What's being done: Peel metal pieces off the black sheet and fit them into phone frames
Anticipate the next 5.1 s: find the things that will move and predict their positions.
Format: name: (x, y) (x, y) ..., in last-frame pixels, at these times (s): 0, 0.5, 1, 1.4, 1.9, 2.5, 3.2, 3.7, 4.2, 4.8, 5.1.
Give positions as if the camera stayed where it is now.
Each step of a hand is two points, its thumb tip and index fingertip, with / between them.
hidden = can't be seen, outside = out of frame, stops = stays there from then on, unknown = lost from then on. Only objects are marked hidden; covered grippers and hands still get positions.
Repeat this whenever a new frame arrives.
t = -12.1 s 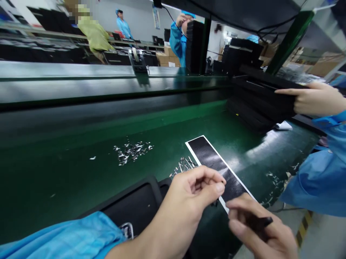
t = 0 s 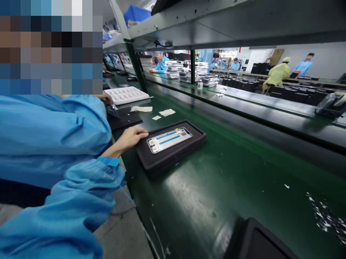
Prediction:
black foam tray with phone frame: (171, 145) (180, 140) hidden hidden hidden hidden hidden hidden hidden hidden hidden

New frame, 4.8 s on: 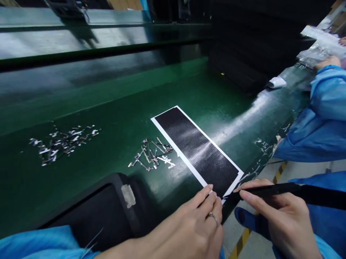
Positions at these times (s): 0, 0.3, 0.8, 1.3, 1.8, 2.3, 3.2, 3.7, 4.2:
black tweezers: (262, 191) (261, 191) (269, 183) (255, 180) (255, 179) (254, 179) (263, 197) (281, 204) hidden
left hand: (217, 224)/(220, 221) (217, 225)/(216, 224) (207, 198)/(215, 207) (211, 200)/(219, 197) (215, 200)/(220, 198) (211, 200)/(218, 199) (213, 197)/(216, 204) (208, 193)/(211, 204) unknown
right hand: (241, 195)/(239, 193) (240, 193)/(239, 194) (255, 183)/(247, 182) (241, 181)/(236, 182) (242, 181)/(238, 182) (241, 179)/(237, 180) (236, 198)/(238, 196) (252, 197)/(245, 198) unknown

